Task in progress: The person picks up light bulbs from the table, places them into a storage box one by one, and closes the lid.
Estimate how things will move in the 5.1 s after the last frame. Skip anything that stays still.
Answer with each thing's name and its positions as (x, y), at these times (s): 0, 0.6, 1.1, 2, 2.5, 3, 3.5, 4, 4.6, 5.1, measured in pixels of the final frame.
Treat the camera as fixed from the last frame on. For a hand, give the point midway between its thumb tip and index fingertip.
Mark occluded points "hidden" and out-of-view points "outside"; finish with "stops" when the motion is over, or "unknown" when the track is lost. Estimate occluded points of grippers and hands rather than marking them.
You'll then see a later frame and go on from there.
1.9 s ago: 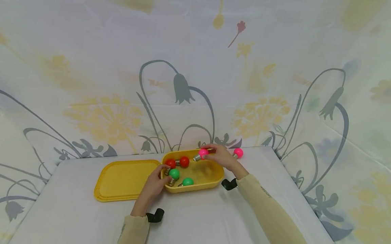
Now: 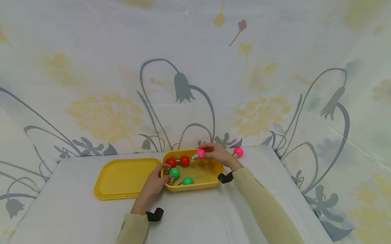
pink light bulb: (200, 155) (199, 157) (199, 158) (199, 159) (199, 161) (199, 162) (200, 163) (199, 163) stops

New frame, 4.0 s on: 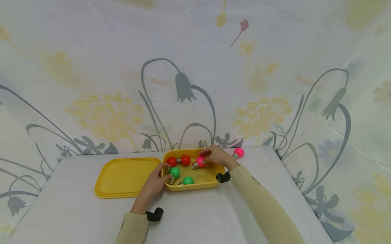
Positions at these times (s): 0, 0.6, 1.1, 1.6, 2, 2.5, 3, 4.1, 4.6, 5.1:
right hand: (201, 158) (203, 155) (203, 153) (205, 151) (211, 150) (219, 148) (232, 145) (240, 153) stops

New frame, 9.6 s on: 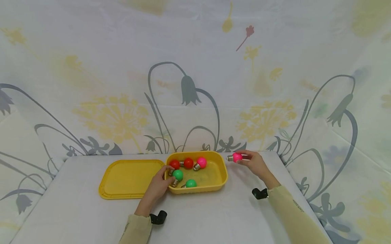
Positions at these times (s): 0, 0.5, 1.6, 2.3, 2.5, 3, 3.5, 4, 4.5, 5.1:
pink light bulb: (236, 158) (234, 160) (232, 161) (225, 162) (222, 163) (213, 162) (207, 159) (202, 157) stops
right hand: (237, 157) (236, 159) (233, 160) (226, 161) (223, 161) (215, 161) (208, 158) (203, 155) (202, 154) (200, 154)

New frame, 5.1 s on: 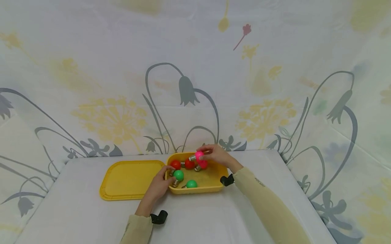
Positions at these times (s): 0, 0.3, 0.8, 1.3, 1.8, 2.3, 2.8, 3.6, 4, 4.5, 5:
pink light bulb: (199, 157) (199, 158) (200, 159) (200, 162) (201, 166) (200, 169) (200, 169) (200, 172) stops
right hand: (200, 154) (200, 155) (202, 157) (203, 160) (203, 164) (202, 166) (201, 166) (201, 170) stops

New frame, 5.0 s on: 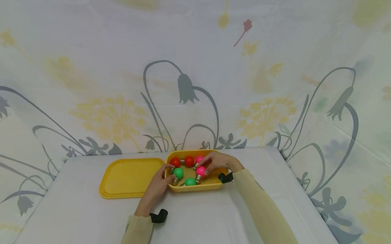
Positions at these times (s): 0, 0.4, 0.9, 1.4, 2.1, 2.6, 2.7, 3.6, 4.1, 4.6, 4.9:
pink light bulb: (200, 173) (200, 173) (201, 174) (210, 181) stops
left hand: (176, 171) (176, 172) (176, 172) (176, 172) (176, 172) (176, 171) (176, 171) (177, 170) (175, 168) (170, 169) (165, 170)
right hand: (202, 170) (201, 171) (201, 171) (202, 171) (201, 170) (201, 167) (201, 166) (200, 159) (199, 161) (196, 162) (192, 166)

